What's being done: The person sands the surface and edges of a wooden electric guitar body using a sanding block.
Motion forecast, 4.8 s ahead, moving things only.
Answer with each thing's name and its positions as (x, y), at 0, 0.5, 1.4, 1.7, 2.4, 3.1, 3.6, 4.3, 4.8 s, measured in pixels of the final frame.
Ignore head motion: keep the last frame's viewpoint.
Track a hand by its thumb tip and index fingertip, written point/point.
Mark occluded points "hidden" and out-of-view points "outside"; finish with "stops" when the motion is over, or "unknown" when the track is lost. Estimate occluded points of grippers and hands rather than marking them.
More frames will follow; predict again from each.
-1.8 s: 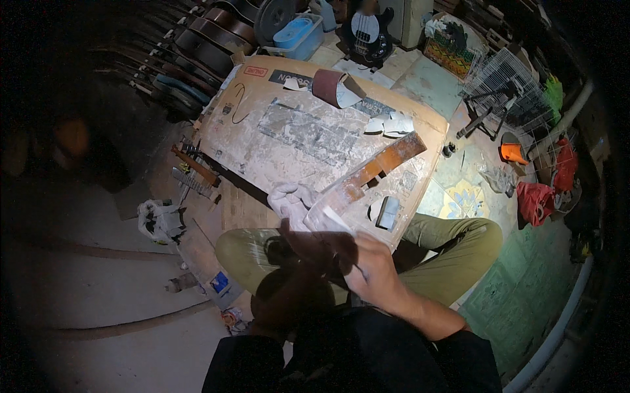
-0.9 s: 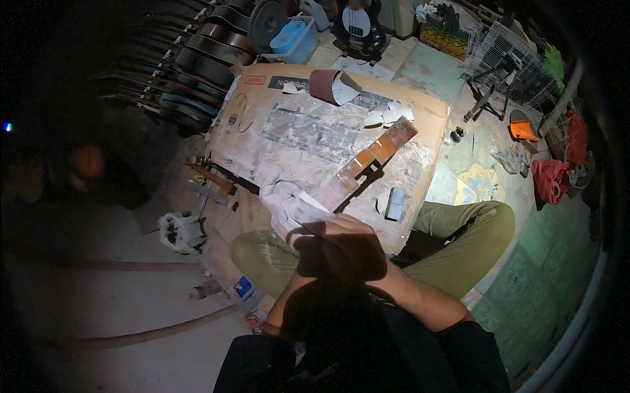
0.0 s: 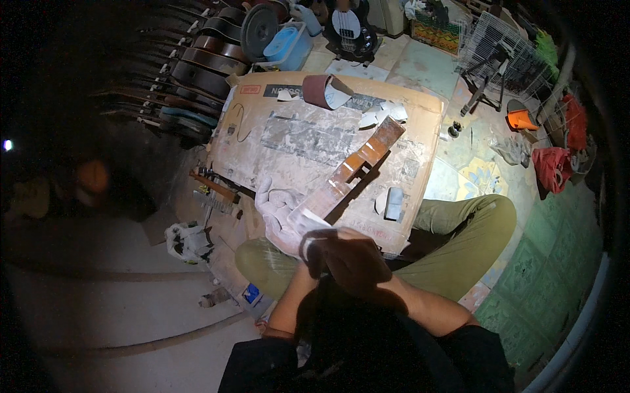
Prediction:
wooden electric guitar body: (345, 176) (346, 174) (355, 175) (353, 173) (352, 173) (338, 164) (331, 159) (314, 140) (309, 145)
long flat sanding block: (317, 220) (320, 221) (337, 197) (337, 200) (336, 201) (371, 158) (416, 187) (401, 189) (395, 189)
left hand: (325, 251)/(326, 247) (319, 244)/(320, 229) (258, 216)/(264, 173) (258, 223)/(261, 177) (267, 223)/(264, 176) (251, 198)/(236, 174) (266, 180)/(239, 176) (230, 129)/(235, 125) (243, 141)/(237, 141)
right hand: (324, 255)/(317, 239) (323, 252)/(315, 237) (332, 251)/(327, 235) (338, 239)/(329, 226) (332, 245)/(328, 217) (372, 187)/(357, 150) (422, 206)/(413, 186) (402, 199)/(396, 185) (397, 198)/(389, 183)

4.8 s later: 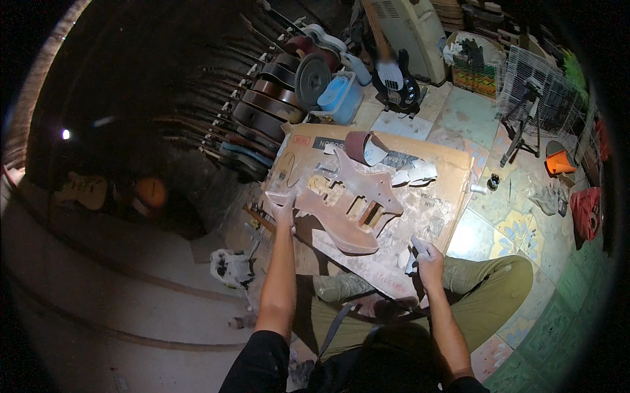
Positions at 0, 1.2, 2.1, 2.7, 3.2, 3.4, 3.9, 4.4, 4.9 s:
wooden electric guitar body: (348, 200) (365, 215) (370, 217) (366, 222) (364, 230) stops
long flat sanding block: (420, 248) (348, 245) (376, 210) (341, 265) (341, 263) (357, 251) (354, 249) (361, 244) (364, 242)
left hand: (289, 190)/(284, 189) (313, 238)/(317, 243) (309, 238)/(311, 239) (333, 284)/(334, 276) (344, 274)/(341, 262) (348, 271)/(344, 257) (345, 266)/(338, 248) (348, 267)/(338, 244) (352, 265)/(337, 237)
right hand: (421, 257)/(415, 242) (349, 263)/(342, 244) (369, 238)/(365, 226) (357, 285)/(342, 265) (368, 279)/(344, 257) (376, 274)/(356, 252) (375, 270)/(356, 250) (380, 266)/(360, 248) (379, 264)/(360, 247)

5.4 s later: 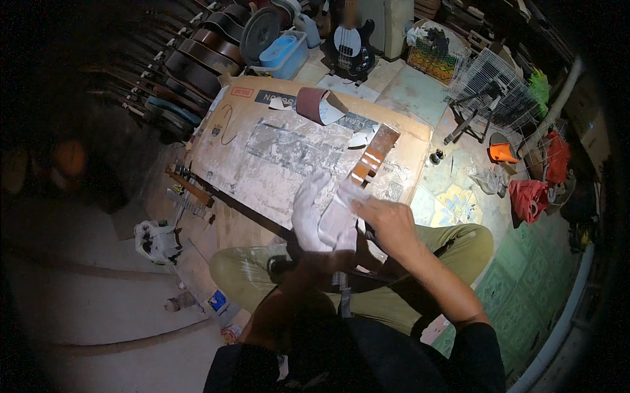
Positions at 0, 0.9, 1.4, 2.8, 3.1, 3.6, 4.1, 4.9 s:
wooden electric guitar body: (357, 184) (320, 164) (356, 204) (341, 220) (341, 221) (341, 224) (336, 220) (364, 188)
long flat sanding block: (351, 195) (382, 216) (329, 262) (370, 231) (376, 260) (385, 278) (362, 262) hidden
left hand: (356, 233)/(314, 187) (289, 163)/(274, 154) (361, 271)/(340, 233) (396, 296)/(350, 252) (399, 291)/(356, 265) (377, 287)/(349, 268) (359, 268)/(339, 255) (340, 255)/(335, 244)
right hand: (374, 219)/(356, 197) (384, 227)/(378, 211) (344, 274)/(335, 253) (383, 249)/(367, 226) (388, 261)/(366, 247) (386, 297)/(371, 286) (366, 278)/(346, 265) (324, 215)/(305, 193)

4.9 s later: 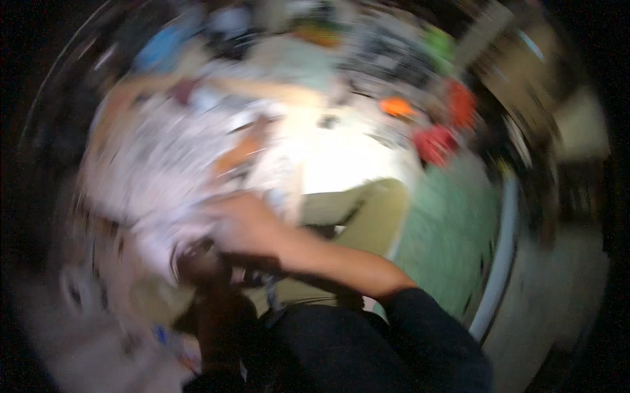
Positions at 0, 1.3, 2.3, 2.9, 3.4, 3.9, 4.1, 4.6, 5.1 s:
wooden electric guitar body: (224, 182) (194, 203) (200, 199) (189, 200) (192, 200) (195, 207) (195, 210) (205, 211) (205, 214)
long flat sanding block: hidden (200, 139) (203, 207) (200, 209) (208, 210) (214, 218) (225, 226) (244, 244) (249, 249)
left hand: (229, 262)/(221, 252) (113, 236)/(111, 233) (189, 242)/(186, 248) (190, 238)/(191, 246) (216, 255)/(208, 256) (224, 261)/(215, 263) (223, 261)/(214, 263) (246, 269)/(235, 272) (245, 271)/(234, 276)
right hand: (197, 228)/(169, 214) (199, 157)/(184, 142) (229, 232)/(203, 213) (228, 228)/(195, 205) (237, 228)/(203, 205) (240, 237)/(211, 214) (249, 244)/(219, 221) (264, 252)/(233, 234) (272, 262)/(239, 244)

